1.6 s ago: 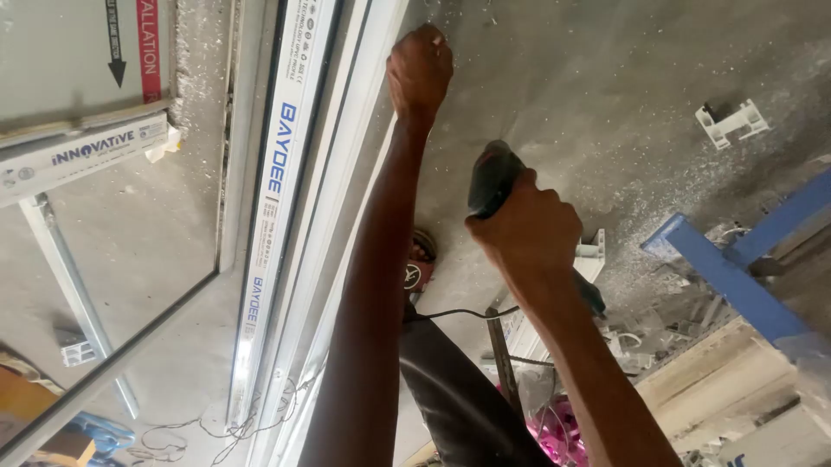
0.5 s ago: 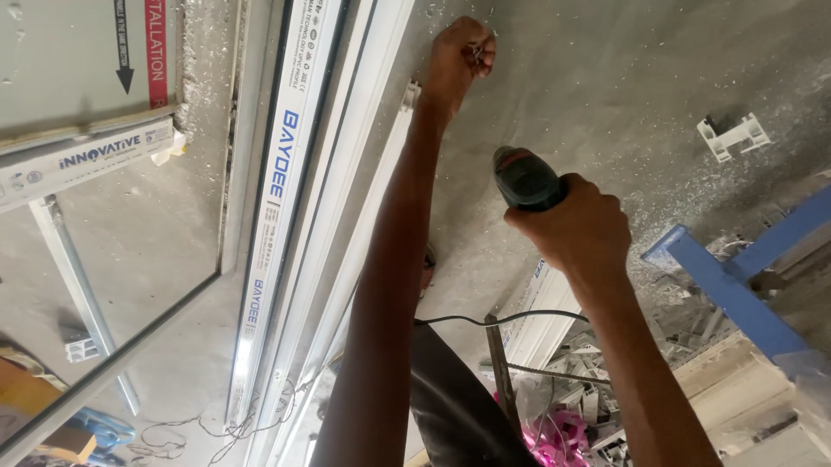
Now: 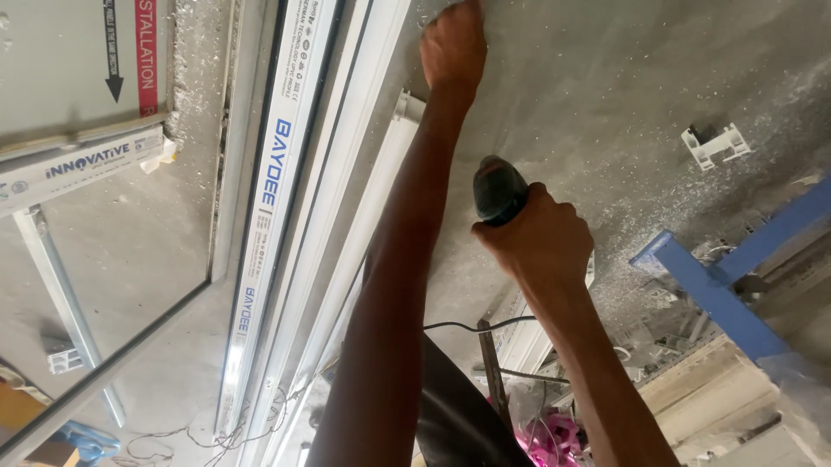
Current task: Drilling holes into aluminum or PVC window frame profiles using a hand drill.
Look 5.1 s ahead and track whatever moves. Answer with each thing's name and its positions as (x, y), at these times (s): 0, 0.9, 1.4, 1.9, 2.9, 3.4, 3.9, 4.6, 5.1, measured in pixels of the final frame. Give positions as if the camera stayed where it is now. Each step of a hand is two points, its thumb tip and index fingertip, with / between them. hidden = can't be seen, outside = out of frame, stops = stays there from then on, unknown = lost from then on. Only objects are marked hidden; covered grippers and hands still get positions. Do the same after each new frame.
teal corded drill with red label: (500, 191) (483, 183) (518, 175) (508, 203) (495, 203) (535, 151) (456, 307) outside outside
left hand: (468, 22)/(465, 24) (459, 53)/(466, 44) (440, 174)/(442, 180) (422, 31)/(419, 26) outside (394, 398)/(402, 391) outside outside outside
right hand: (482, 227)/(526, 214) (470, 221)/(509, 207) (501, 209)/(540, 198) (491, 237)/(533, 224) (482, 244)/(526, 222) (539, 193)/(592, 176) unknown

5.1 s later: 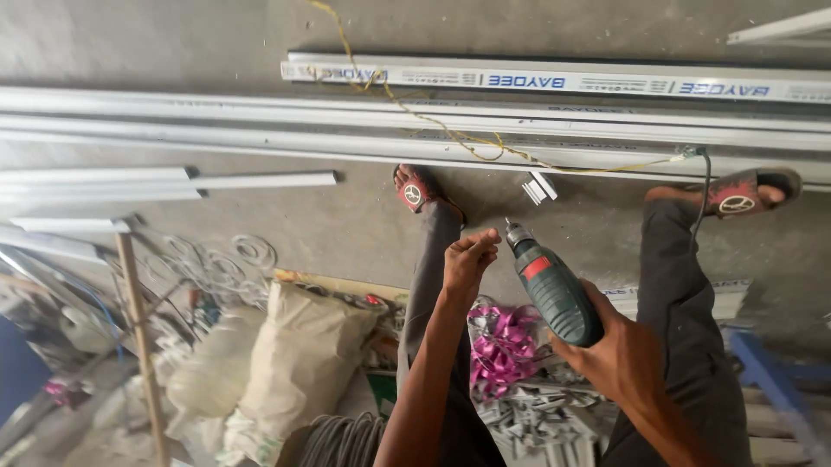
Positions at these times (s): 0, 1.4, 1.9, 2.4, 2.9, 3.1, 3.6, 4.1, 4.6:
teal corded drill with red label: (556, 291) (605, 261) (584, 171) (582, 163) (594, 158) (594, 152) (561, 150) (552, 146) (556, 143)
small metal screw: hidden (551, 190) (559, 125) (557, 115) (564, 113) stops
left hand: (491, 235)/(493, 238) (542, 185)/(551, 186) (551, 123)/(560, 124) (550, 115)/(556, 115) (556, 114)/(563, 114) (560, 116)/(568, 123) (558, 166)/(566, 196) (555, 148)/(566, 183) (555, 150)/(568, 181)
right hand: (550, 335)/(575, 283) (604, 310)/(636, 247) (586, 213)/(610, 158) (585, 203)/(610, 149) (588, 198)/(610, 156) (590, 187)/(614, 154) (567, 179)/(581, 126) (591, 176)/(578, 130) (597, 174)/(576, 130)

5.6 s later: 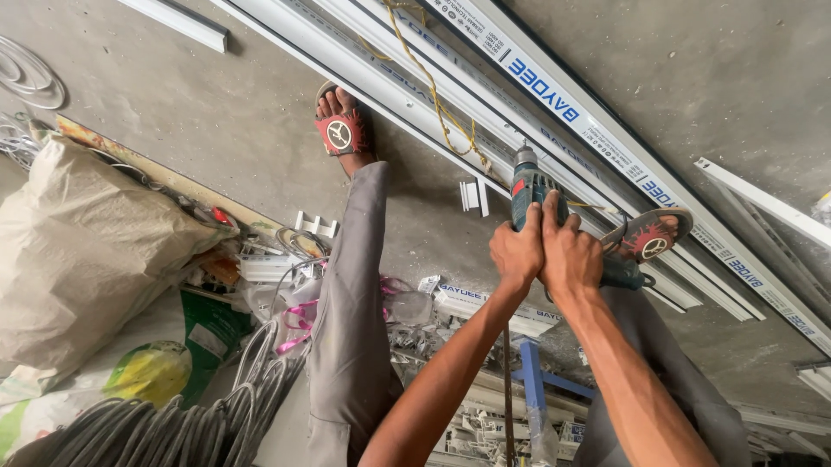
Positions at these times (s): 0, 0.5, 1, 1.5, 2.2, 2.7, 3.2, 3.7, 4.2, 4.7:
left hand: (535, 204)/(523, 229) (536, 203)/(523, 229) (535, 204)/(522, 229) (534, 204)/(524, 230) (528, 208)/(527, 233) (523, 208)/(529, 226) (523, 209)/(532, 228) stops

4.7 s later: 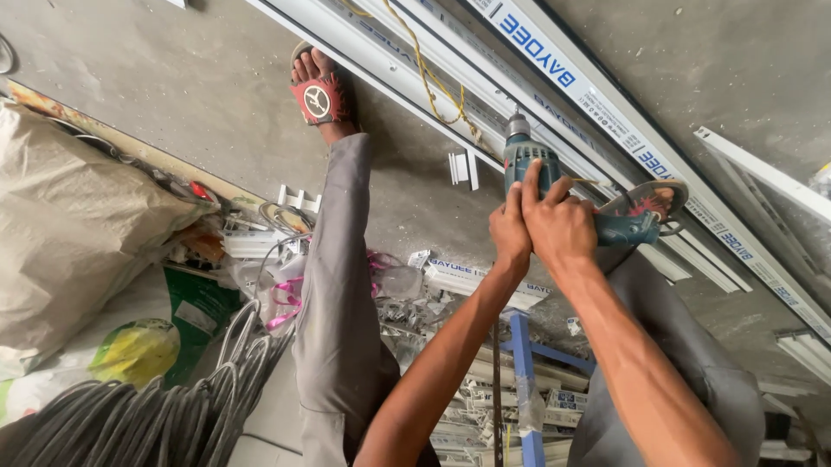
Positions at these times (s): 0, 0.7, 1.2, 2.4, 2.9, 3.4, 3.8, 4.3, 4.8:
teal corded drill with red label: (530, 162) (527, 174) (518, 165) (513, 171) (517, 170) (518, 166) stops
left hand: (513, 183)/(529, 198) (476, 158)/(472, 167) (439, 118)/(435, 119) (442, 122)/(435, 117) (439, 117)/(434, 117) (444, 121)/(439, 122) (440, 118)/(434, 119) (440, 118)/(437, 123) (447, 125)/(449, 122)
right hand: (543, 195)/(539, 160) (523, 214)/(557, 161) (514, 204)/(548, 155) (502, 209)/(547, 157) (507, 210)/(550, 157) (509, 205)/(555, 156) stops

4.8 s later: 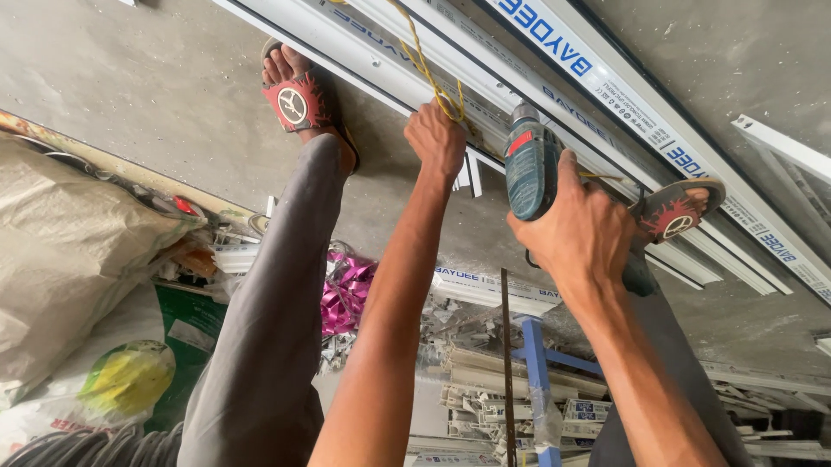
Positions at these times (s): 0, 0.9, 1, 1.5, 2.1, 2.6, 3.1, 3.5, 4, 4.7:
teal corded drill with red label: (531, 165) (534, 163) (534, 164) (535, 163) (534, 163) (556, 152) (562, 152) (563, 151) (567, 156) (573, 155)
left hand: (442, 118)/(445, 115) (458, 121)/(443, 124) (453, 125)/(440, 125) (451, 112)/(433, 117) (445, 107)/(437, 106) (440, 150)/(448, 151) (494, 128)/(501, 129) (507, 110)/(517, 106) (516, 108)/(523, 104) (543, 130)/(541, 131)
right hand: (519, 211)/(573, 150) (522, 210)/(575, 149) (522, 209)/(577, 149) (522, 210)/(575, 151) (522, 207)/(572, 151) (539, 191)/(575, 169) (545, 189)/(581, 170) (546, 190)/(579, 174) (546, 195)/(583, 175) (551, 193)/(589, 172)

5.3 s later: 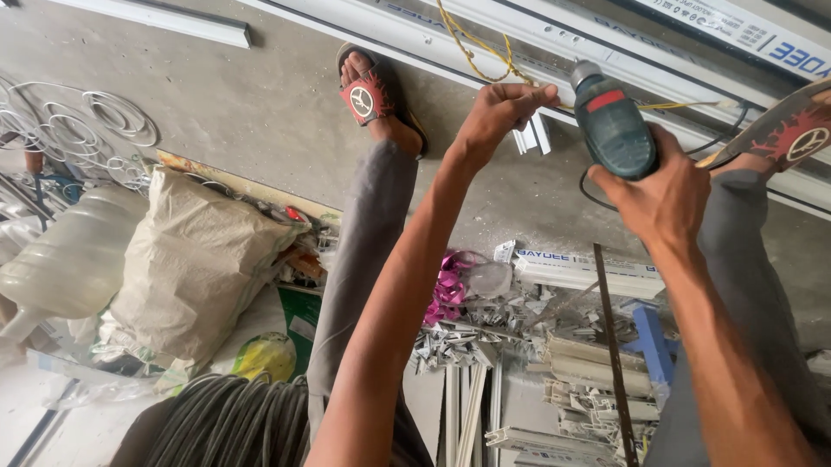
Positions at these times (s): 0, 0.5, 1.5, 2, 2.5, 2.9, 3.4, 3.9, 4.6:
teal corded drill with red label: (612, 125) (633, 215) (661, 209) (630, 152) (631, 147) (632, 132) (607, 107) stops
small metal screw: hidden (574, 112) (604, 102) hidden hidden hidden hidden hidden hidden
left hand: (552, 91)/(551, 112) (566, 88)/(570, 104) (602, 88)/(608, 101) (590, 59)/(599, 63) (587, 62)/(594, 70) (580, 73)/(579, 88) (599, 119)/(596, 155) (584, 126)/(597, 156) (582, 128)/(597, 157)
right hand: (593, 173)/(631, 134) (615, 270)/(662, 217) (638, 258)/(692, 206) (612, 200)/(669, 152) (614, 190)/(669, 142) (622, 175)/(671, 120) (620, 168)/(646, 101) (633, 166)/(633, 104) (633, 164)/(630, 103)

